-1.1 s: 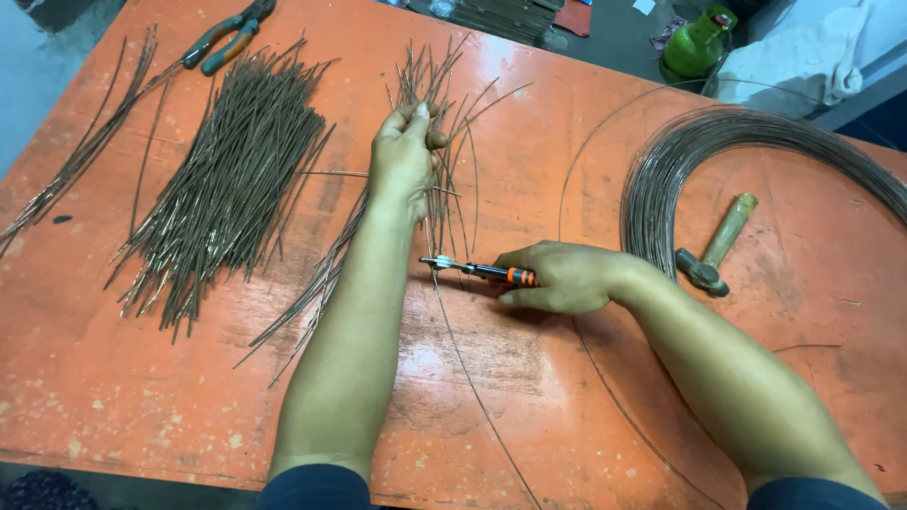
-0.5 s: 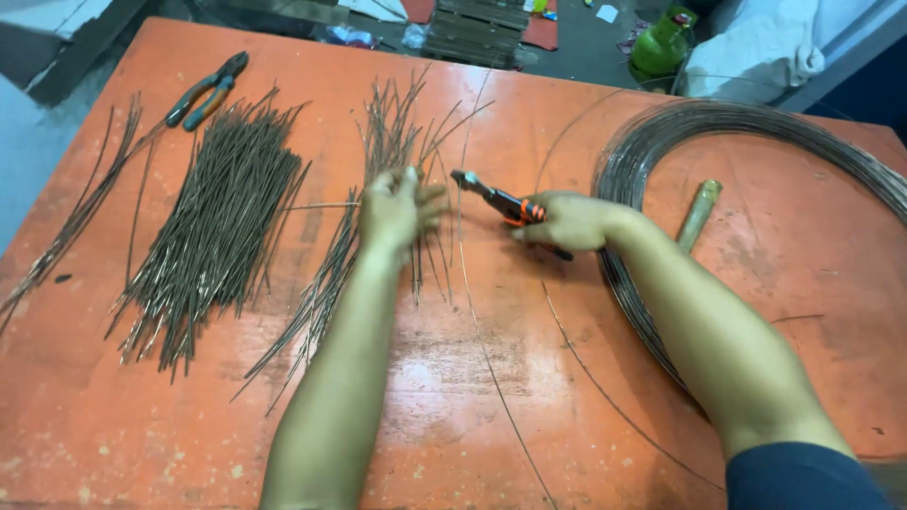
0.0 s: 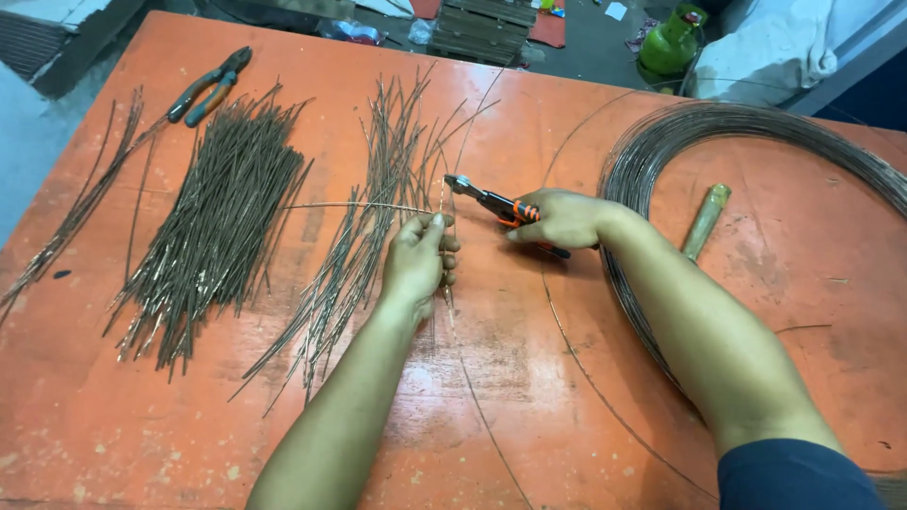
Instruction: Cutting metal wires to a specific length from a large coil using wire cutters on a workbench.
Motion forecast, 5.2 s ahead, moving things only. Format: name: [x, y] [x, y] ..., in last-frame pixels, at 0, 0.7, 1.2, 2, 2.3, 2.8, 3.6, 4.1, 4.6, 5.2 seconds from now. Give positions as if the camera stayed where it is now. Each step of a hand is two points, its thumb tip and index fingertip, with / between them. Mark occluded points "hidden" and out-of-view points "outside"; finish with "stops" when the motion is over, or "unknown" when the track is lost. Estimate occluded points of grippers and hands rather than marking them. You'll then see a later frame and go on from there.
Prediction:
orange and black wire cutters: [502, 208] [495, 204] [493, 208] [492, 276] [484, 281] [478, 281] [483, 255] [485, 196] [478, 197] [468, 200]
long wire strand from the coil: [462, 361] [459, 370] [462, 373] [456, 383] [456, 387] [457, 384] [467, 391] [459, 381] [442, 376] [436, 376]
short measuring wire piece: [444, 244] [440, 239] [439, 247] [404, 223] [409, 216] [411, 209] [376, 204] [431, 241] [420, 231] [413, 234]
left hand: [437, 218]/[449, 222] [434, 219]/[448, 222] [434, 225]/[449, 227] [390, 150]/[401, 153] [401, 130]/[414, 135] [402, 122]/[415, 126] [355, 130]/[366, 130] [421, 212]/[432, 214] [413, 209]/[427, 210] [408, 214]/[421, 217]
right hand: [511, 236]/[518, 232] [507, 230]/[512, 231] [499, 235]/[513, 237] [510, 304]/[518, 301] [503, 309]/[512, 306] [492, 304]/[490, 303] [501, 290]/[490, 270] [493, 232]/[501, 226] [490, 233]/[493, 225] [477, 232]/[488, 230]

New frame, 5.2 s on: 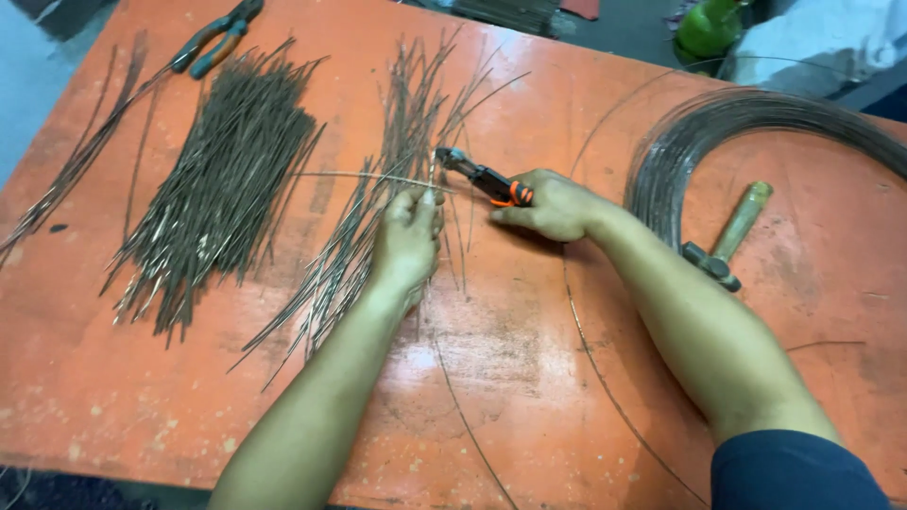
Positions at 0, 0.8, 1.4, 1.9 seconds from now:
orange and black wire cutters: [490, 181] [500, 232] [490, 257] [483, 257]
long wire strand from the coil: [444, 368] [463, 379] [472, 382] [470, 374]
short measuring wire piece: [429, 215] [401, 179] [406, 161] [417, 164]
left hand: [425, 193]/[439, 197] [394, 95]/[410, 99] [396, 74]/[415, 82] [410, 76]/[428, 82]
right hand: [498, 217]/[508, 216] [513, 267]/[517, 258] [505, 288]/[502, 276] [503, 292]/[506, 283]

